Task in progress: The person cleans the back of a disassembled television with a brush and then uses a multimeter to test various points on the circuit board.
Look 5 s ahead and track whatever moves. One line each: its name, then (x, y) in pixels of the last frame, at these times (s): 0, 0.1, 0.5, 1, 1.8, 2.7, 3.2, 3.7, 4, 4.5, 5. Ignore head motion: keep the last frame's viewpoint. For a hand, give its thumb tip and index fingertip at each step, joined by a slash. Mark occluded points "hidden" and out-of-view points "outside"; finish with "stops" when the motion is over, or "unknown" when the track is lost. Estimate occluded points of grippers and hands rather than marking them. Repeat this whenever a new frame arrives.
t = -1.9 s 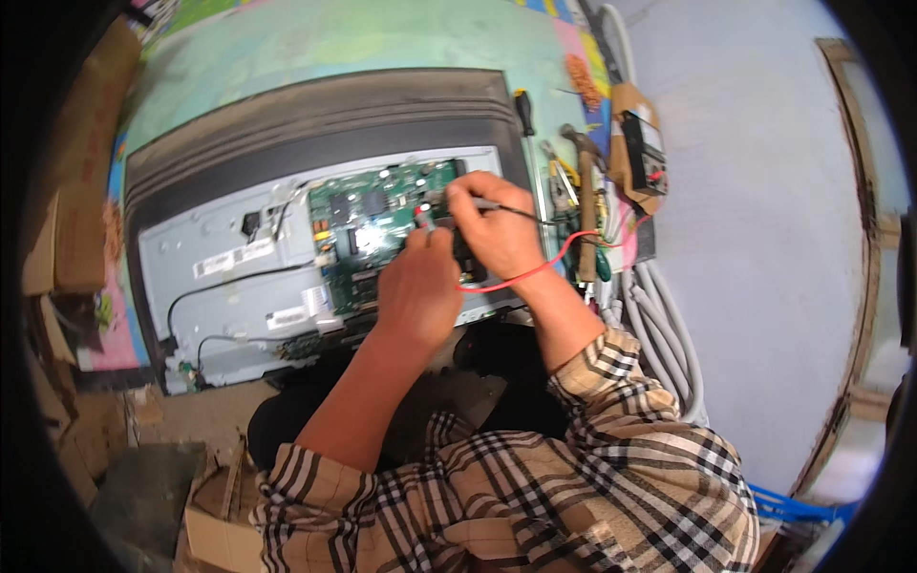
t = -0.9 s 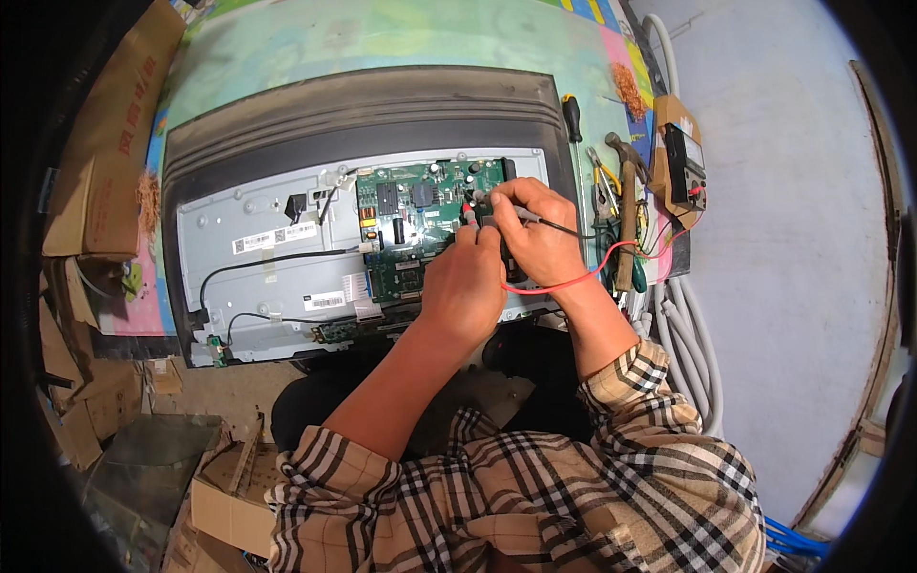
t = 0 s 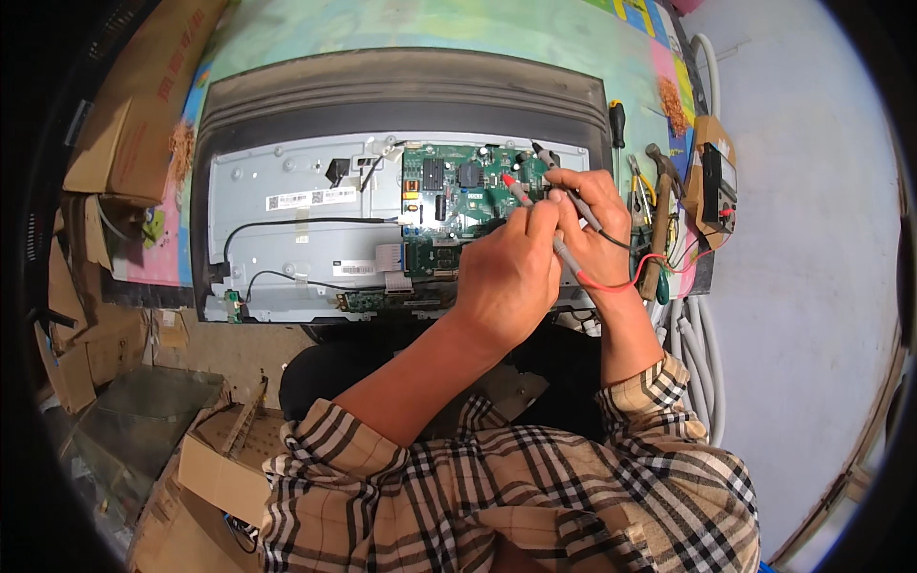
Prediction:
red-tipped gray multimeter probe: (539, 221) (538, 223) (524, 224) (518, 206) (517, 207) (514, 208) (525, 211) (533, 226) (525, 232) (516, 241) (514, 240)
black-tipped gray multimeter probe: (569, 192) (557, 197) (565, 194) (554, 186) (549, 181) (546, 181) (556, 182) (556, 190) (557, 195) (549, 202) (543, 205)
left hand: (547, 251)/(549, 230) (549, 249)/(549, 225) (545, 245)/(532, 227) (531, 234)/(529, 216) (532, 239)/(527, 221) (527, 241)/(528, 218) (540, 238)/(536, 224) (544, 260)/(540, 237) (540, 265)/(534, 242) (531, 272)/(530, 252) (528, 271)/(525, 248)
right hand: (554, 197)/(554, 176) (546, 212)/(544, 188) (553, 189)/(550, 173) (546, 180)/(543, 164) (543, 171)/(534, 163) (536, 176)/(530, 164) (546, 174)/(538, 164) (550, 180)/(539, 172) (550, 186)/(538, 177) (540, 196)/(531, 186) (532, 202)/(526, 192)

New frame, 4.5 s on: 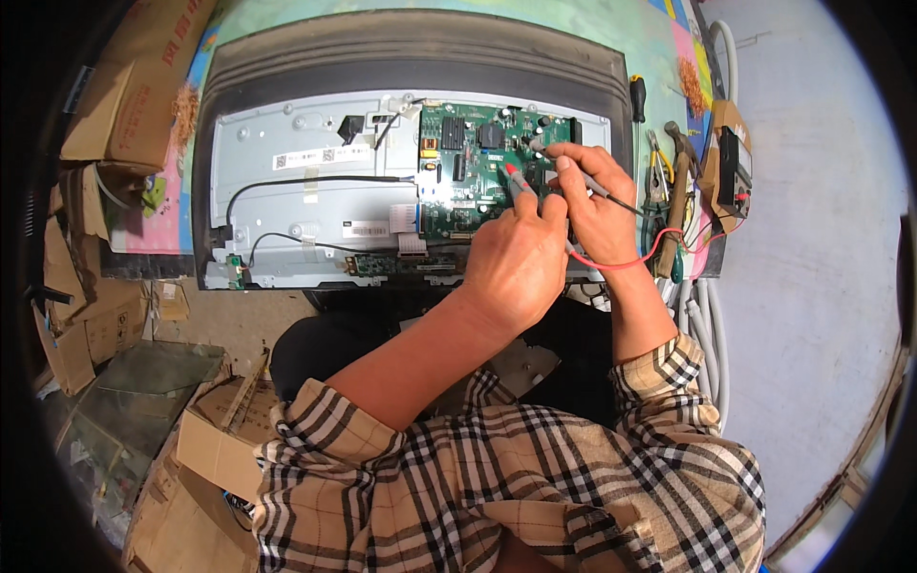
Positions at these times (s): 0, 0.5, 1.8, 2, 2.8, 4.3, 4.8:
red-tipped gray multimeter probe: (534, 208) (532, 207) (535, 212) (532, 211) (522, 204) (515, 191) (515, 192)
black-tipped gray multimeter probe: (570, 169) (563, 172) (569, 185) (570, 187) (562, 187) (538, 151) (536, 154)
left hand: (549, 241)/(548, 220) (545, 240)/(543, 215) (547, 245)/(540, 227) (546, 243)/(538, 227) (537, 233)/(531, 217) (526, 224)/(522, 204) (527, 227)/(523, 204)

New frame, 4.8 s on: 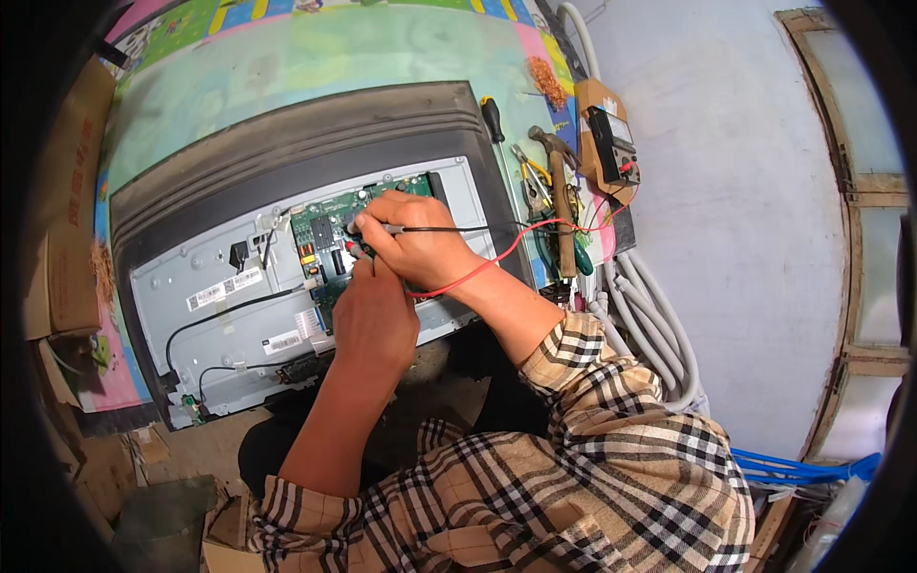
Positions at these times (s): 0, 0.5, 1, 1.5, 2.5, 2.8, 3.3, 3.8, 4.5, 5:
red-tipped gray multimeter probe: (375, 268) (366, 271) (368, 273) (375, 269) (360, 256) (376, 260) (419, 288) (395, 301) (416, 325) (363, 309)
black-tipped gray multimeter probe: (377, 229) (369, 234) (369, 235) (379, 229) (384, 216) (393, 213) (426, 208) (446, 212) (414, 241) (387, 267)
left hand: (397, 294)/(386, 275) (391, 296)/(381, 277) (393, 295)/(383, 278) (392, 295)/(383, 276) (383, 282)/(374, 264) (395, 282)/(392, 270) (437, 316)/(433, 309) (410, 322)/(409, 311) (427, 340)/(426, 341) (382, 326)/(380, 327)
right hand: (363, 222)/(371, 226) (358, 226)/(365, 231) (360, 231)/(365, 232) (363, 219)/(361, 221) (373, 212)/(366, 206) (381, 209)/(372, 202) (418, 203)/(408, 196) (435, 208)/(429, 199) (403, 238)/(395, 230) (375, 270)/(367, 261)

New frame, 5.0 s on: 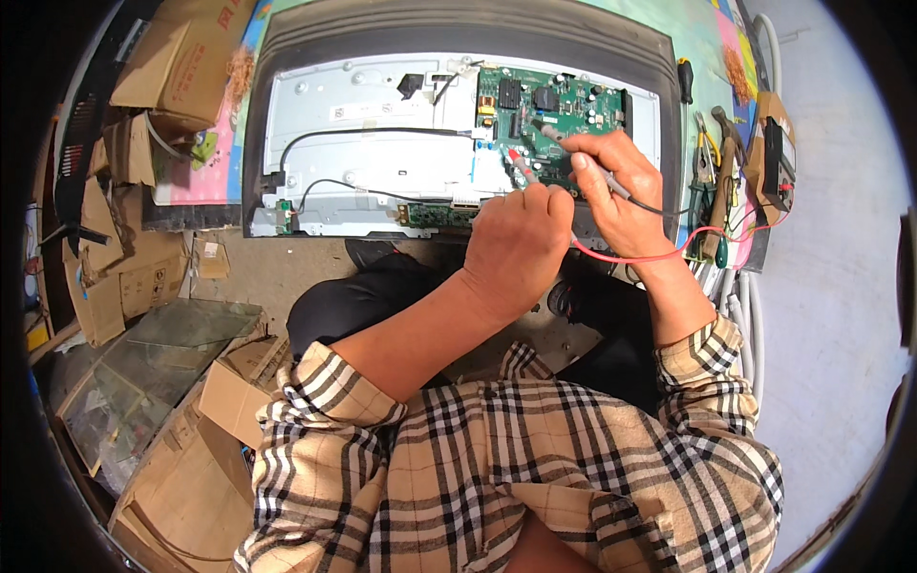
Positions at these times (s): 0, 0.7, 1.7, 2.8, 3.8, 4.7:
red-tipped gray multimeter probe: (539, 192) (531, 188) (522, 184) (539, 114) (602, 138) (551, 139)
black-tipped gray multimeter probe: (589, 162) (570, 154) (549, 149) (581, 143) (543, 178) (522, 186)
left hand: (549, 219)/(549, 219) (543, 213)/(544, 209) (522, 213)/(533, 202) (535, 153)/(550, 102) (566, 198)/(564, 179) (532, 207)/(531, 191)
right hand: (575, 159)/(570, 146) (557, 148)/(552, 137) (540, 147)/(534, 140) (556, 160)/(553, 117) (628, 132)/(603, 132) (550, 145)/(542, 131)

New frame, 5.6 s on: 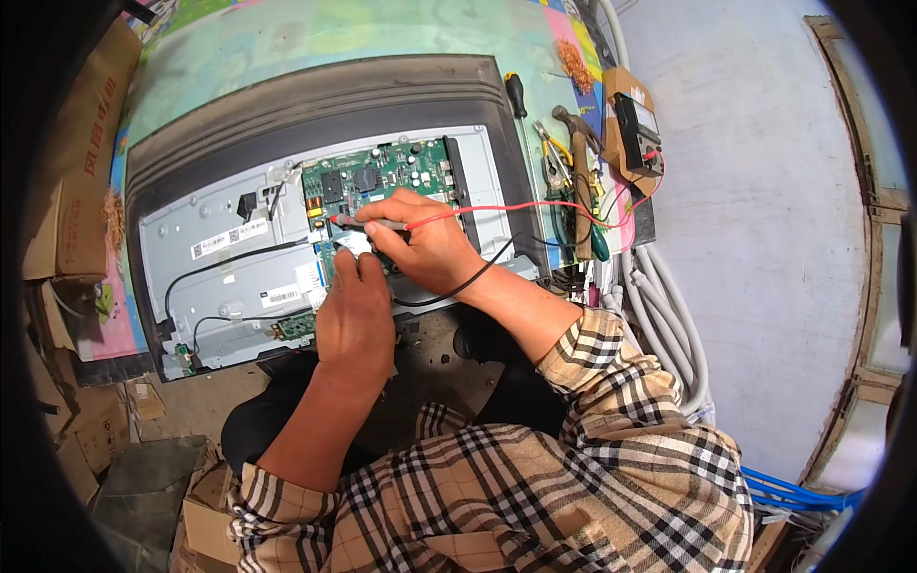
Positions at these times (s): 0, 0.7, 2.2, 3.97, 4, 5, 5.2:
red-tipped gray multimeter probe: (375, 225) (379, 205) (422, 255) (415, 263) stops
black-tipped gray multimeter probe: (361, 274) (380, 285) (402, 307) (398, 304) stops
left hand: (368, 289)/(367, 274) (388, 297)/(386, 286) (411, 319)/(410, 316) (411, 315)/(410, 307) stops
right hand: (372, 231)/(361, 218) (385, 210)/(371, 199) (415, 246)/(405, 252) (414, 259)/(405, 258) stops

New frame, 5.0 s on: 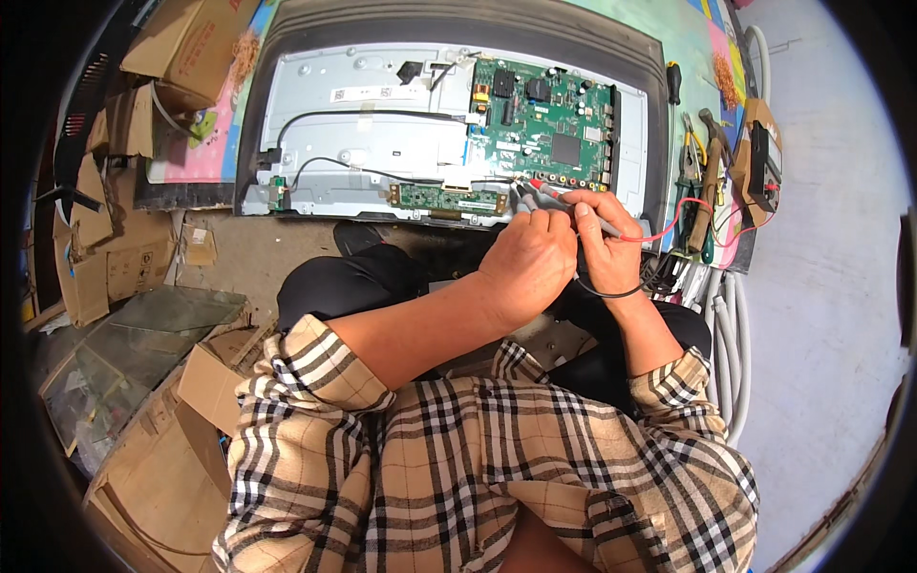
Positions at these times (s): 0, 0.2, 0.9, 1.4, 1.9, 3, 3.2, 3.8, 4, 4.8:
black-tipped gray multimeter probe: (543, 232) (543, 232) (544, 232) (543, 232) (543, 233) (549, 225) (542, 189) (503, 121) (499, 114) (490, 116)
left hand: (552, 251)/(551, 247) (551, 251)/(552, 246) (551, 252)/(552, 244) (541, 257)/(551, 248) (541, 255)/(552, 245) (550, 242)/(558, 232) (539, 199)/(555, 178) (510, 120)/(510, 120) (506, 111)/(504, 115) (500, 111)/(497, 118)

